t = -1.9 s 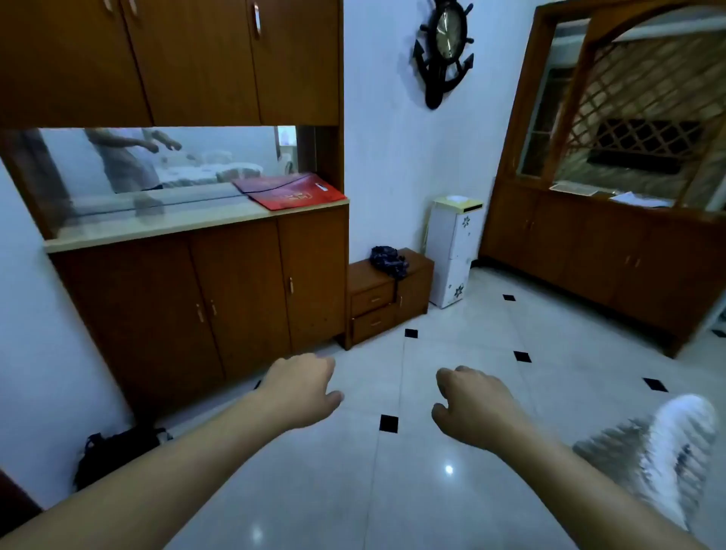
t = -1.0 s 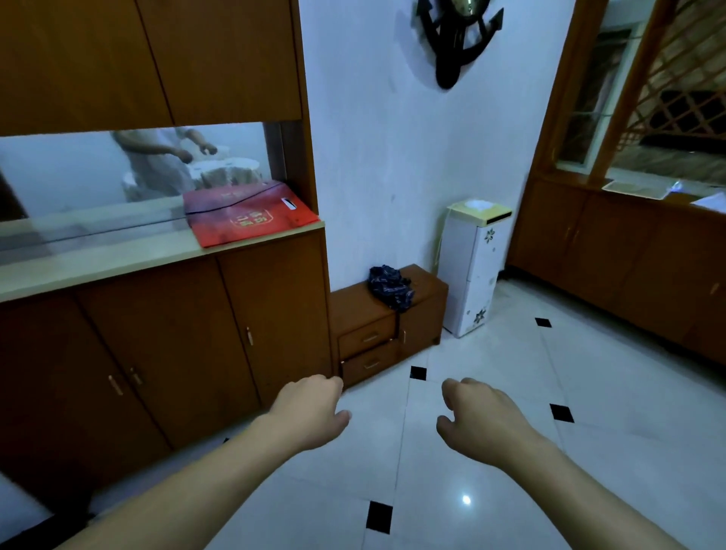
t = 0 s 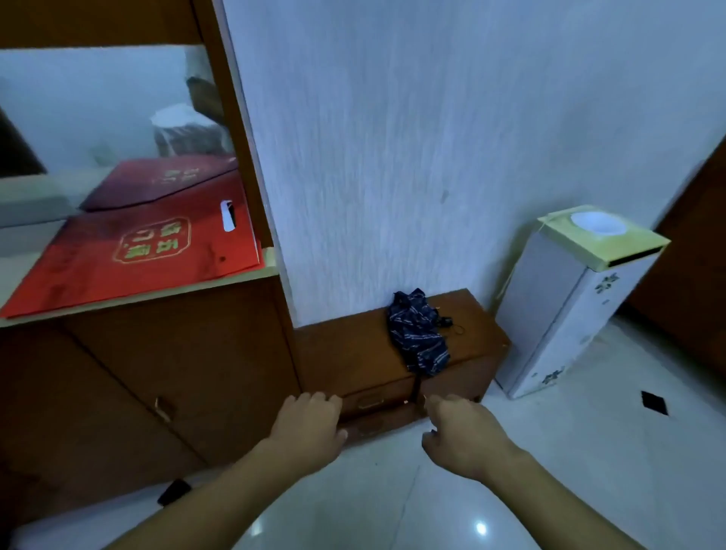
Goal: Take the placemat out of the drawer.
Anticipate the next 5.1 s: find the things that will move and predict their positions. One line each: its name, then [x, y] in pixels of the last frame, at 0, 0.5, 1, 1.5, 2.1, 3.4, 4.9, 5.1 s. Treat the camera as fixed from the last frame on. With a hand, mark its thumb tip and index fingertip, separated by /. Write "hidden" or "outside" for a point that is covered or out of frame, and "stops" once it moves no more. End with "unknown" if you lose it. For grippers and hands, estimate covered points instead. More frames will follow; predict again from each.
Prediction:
wooden drawer: [372, 400] [372, 400] [372, 400] [375, 396] [380, 422] [378, 395] stops
pink floral placemat: hidden hidden hidden hidden [373, 411] [374, 416] [395, 410] [409, 408]
left hand: [348, 425]/[336, 409] [378, 379]/[368, 380] [381, 402]/[373, 400] [373, 414]/[371, 401] [394, 475]/[389, 466] [360, 437]/[342, 448] [374, 418]/[375, 427] [387, 408]/[382, 414]
right hand: [426, 430]/[440, 426] [421, 375]/[427, 369] [406, 393]/[408, 392] [385, 406]/[378, 397] [399, 461]/[396, 457] [391, 416]/[412, 417] [429, 401]/[436, 406] [453, 401]/[460, 412]

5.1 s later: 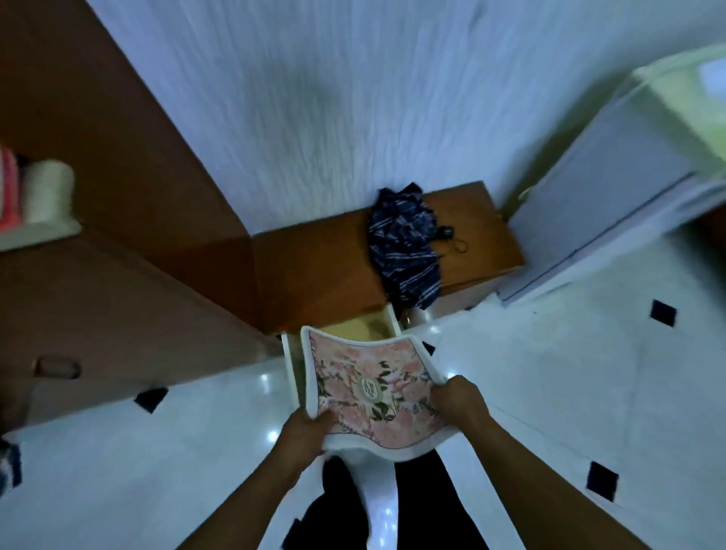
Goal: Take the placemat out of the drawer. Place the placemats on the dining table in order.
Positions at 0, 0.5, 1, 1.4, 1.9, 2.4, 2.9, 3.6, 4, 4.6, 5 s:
pink floral placemat: [371, 391] [603, 547] hidden hidden hidden hidden hidden hidden hidden hidden hidden
left hand: [334, 408]/[330, 409] [546, 542]/outside unknown
right hand: [433, 386]/[441, 394] outside unknown

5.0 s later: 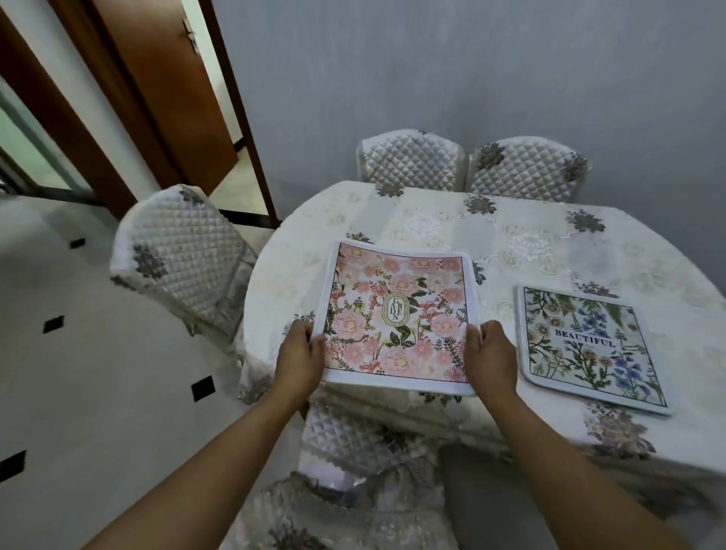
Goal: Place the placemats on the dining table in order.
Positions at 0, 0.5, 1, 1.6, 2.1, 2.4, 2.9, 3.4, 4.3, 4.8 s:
pink floral placemat: [397, 312] [396, 307] [392, 325] [384, 323] stops
green wildflower BEAUTIFUL placemat: [585, 341] [585, 341] [585, 341] [585, 341] [585, 341] [585, 341] [585, 341] [585, 341] [561, 341] [416, 285]
left hand: [320, 332]/[315, 338] [335, 311]/[331, 317] [348, 348]/[340, 332] [359, 348]/[356, 326] [379, 290]/[379, 273] [376, 285]/[373, 269] [360, 299]/[351, 282] [401, 323]/[393, 305] [520, 318]/[518, 319] [345, 274]/[345, 280]
right hand: [474, 327]/[480, 342] [455, 320]/[459, 333] [424, 349]/[446, 342] [381, 351]/[392, 330] [379, 292]/[387, 275] [398, 288]/[408, 274] [428, 302]/[443, 290] [460, 335]/[473, 321] [636, 366]/[637, 380] [473, 301]/[471, 318]

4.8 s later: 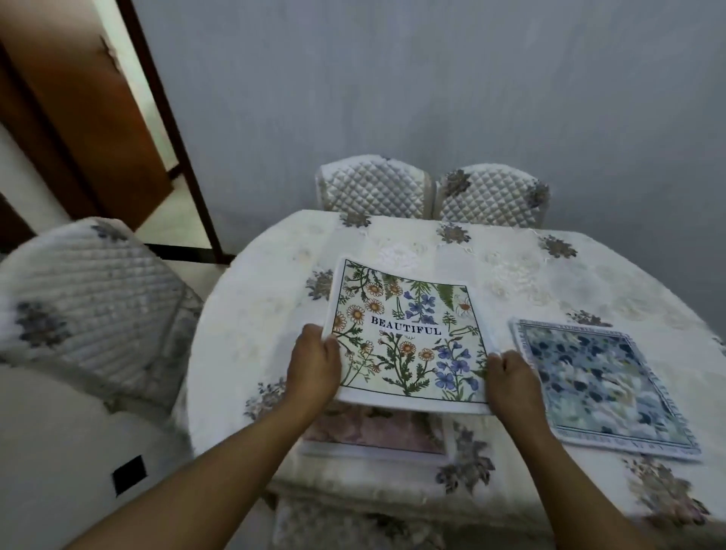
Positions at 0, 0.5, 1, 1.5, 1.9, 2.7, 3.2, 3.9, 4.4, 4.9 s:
green wildflower BEAUTIFUL placemat: [406, 331] [80, 318] [72, 222] [68, 168] [128, 146] [271, 208] [285, 274] [282, 288] stops
left hand: [329, 332]/[330, 340] outside outside outside [33, 112]/[33, 118] [233, 155]/[237, 159] [265, 218]/[267, 221] [261, 249]/[280, 241] [257, 249]/[280, 248] [310, 268]/[331, 266]
right hand: [495, 354]/[496, 378] [97, 330]/[85, 367] [97, 216]/[95, 241] [64, 152]/[69, 171] [96, 133]/[96, 150] [208, 208]/[204, 221] [235, 281]/[230, 293] [247, 281]/[259, 288] [237, 284]/[258, 302] [308, 272]/[330, 276]

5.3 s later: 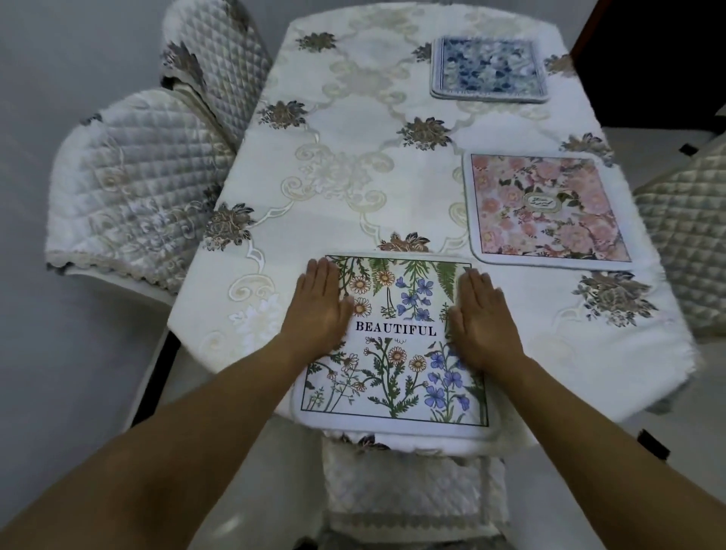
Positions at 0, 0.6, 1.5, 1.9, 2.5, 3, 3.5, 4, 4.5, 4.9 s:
left hand: [348, 296]/[329, 264] [329, 393]/[325, 355] unknown
right hand: [455, 305]/[466, 276] [513, 434]/[528, 427] unknown

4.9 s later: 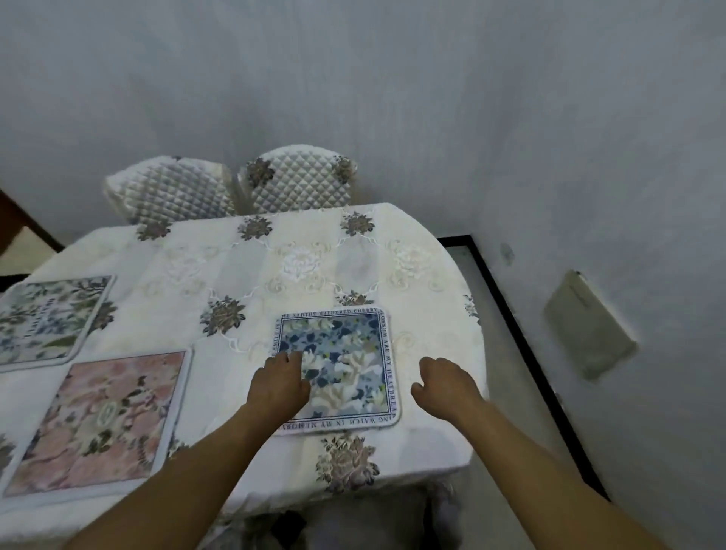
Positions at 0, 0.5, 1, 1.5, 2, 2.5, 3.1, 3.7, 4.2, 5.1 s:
blue floral placemat with lettered border: [335, 366] [334, 366] [335, 354] [428, 289] [501, 246] [478, 188] [416, 142] [333, 138] [299, 166] [326, 240]
left hand: [305, 378]/[296, 363] [285, 383]/[265, 388] [281, 346]/[279, 359] [384, 279]/[385, 291] [466, 233]/[469, 244] [443, 181]/[443, 191] [402, 137]/[406, 144] [329, 143]/[339, 145] [333, 163]/[342, 158] [363, 221]/[365, 219]
right hand: [418, 382]/[429, 380] [382, 354]/[390, 352] [383, 328]/[387, 335] [484, 272]/[486, 279] [560, 218]/[564, 226] [527, 157]/[530, 165] [433, 112]/[438, 117] [332, 105]/[339, 108] [258, 146]/[262, 147] [285, 236]/[283, 235]

